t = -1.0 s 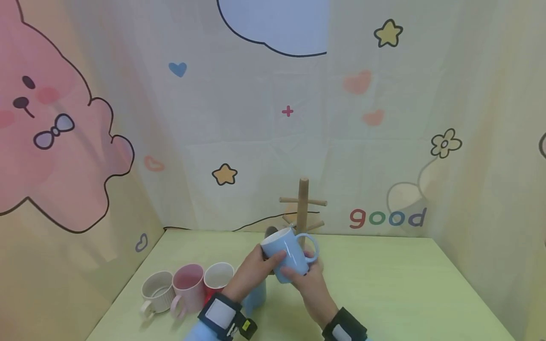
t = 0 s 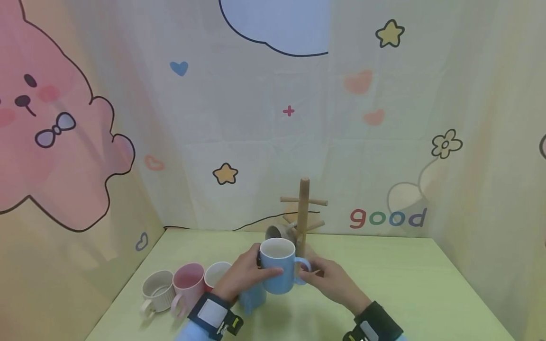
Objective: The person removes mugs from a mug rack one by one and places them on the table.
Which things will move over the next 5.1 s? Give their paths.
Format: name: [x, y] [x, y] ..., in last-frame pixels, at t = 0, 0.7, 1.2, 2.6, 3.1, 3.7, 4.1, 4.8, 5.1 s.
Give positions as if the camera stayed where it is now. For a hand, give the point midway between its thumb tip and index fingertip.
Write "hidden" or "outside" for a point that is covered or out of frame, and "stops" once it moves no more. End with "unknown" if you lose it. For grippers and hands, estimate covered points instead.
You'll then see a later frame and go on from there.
light blue mug: [279, 265] [283, 274] [285, 275] [288, 278] [285, 281] [281, 283] stops
left hand: [280, 251] [285, 261] [288, 262] [263, 250] [259, 256] [259, 257] [260, 257] [263, 251] [266, 237]
right hand: [301, 265] [302, 277] [302, 278] [291, 286] [286, 290] [280, 292] [279, 295] [284, 295] [297, 285]

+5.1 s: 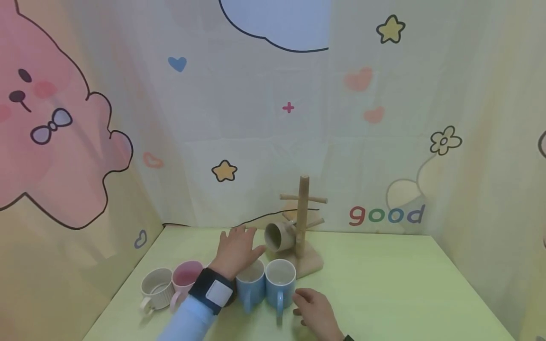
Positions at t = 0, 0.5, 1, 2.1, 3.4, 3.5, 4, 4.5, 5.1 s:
wooden mug rack: [302, 223] [302, 223] [302, 223] [312, 223] stops
left hand: [266, 234] [280, 202] [290, 198] [310, 210] [302, 186] [301, 187] [298, 190] [299, 193] [300, 197]
right hand: [297, 283] [321, 233] [321, 195] [332, 188] [326, 235] [327, 234] [330, 230] [331, 226] [331, 222]

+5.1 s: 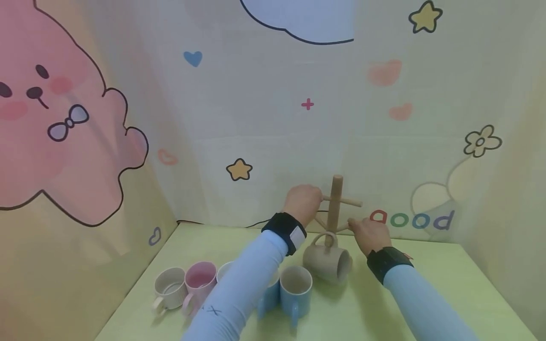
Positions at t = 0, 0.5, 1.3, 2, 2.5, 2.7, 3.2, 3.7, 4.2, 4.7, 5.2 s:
beige mug: [328, 262] [328, 262] [328, 262] [328, 262] [347, 282] [343, 280] [340, 278] [343, 281] [354, 287] [367, 303] [376, 332]
left hand: [318, 200] [320, 203] [323, 204] [315, 221] [300, 251] [298, 252] [295, 253] [297, 252] [304, 248] [323, 254] [334, 278]
right hand: [350, 226] [348, 223] [365, 239] [355, 271] [342, 268] [340, 264] [343, 257] [347, 259] [356, 259] [362, 266] [356, 275]

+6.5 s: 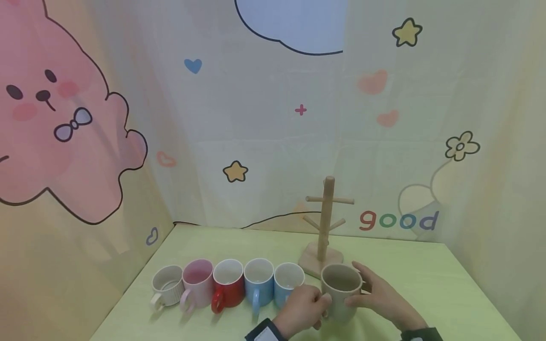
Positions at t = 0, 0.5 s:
right hand: [348, 273] [363, 274]

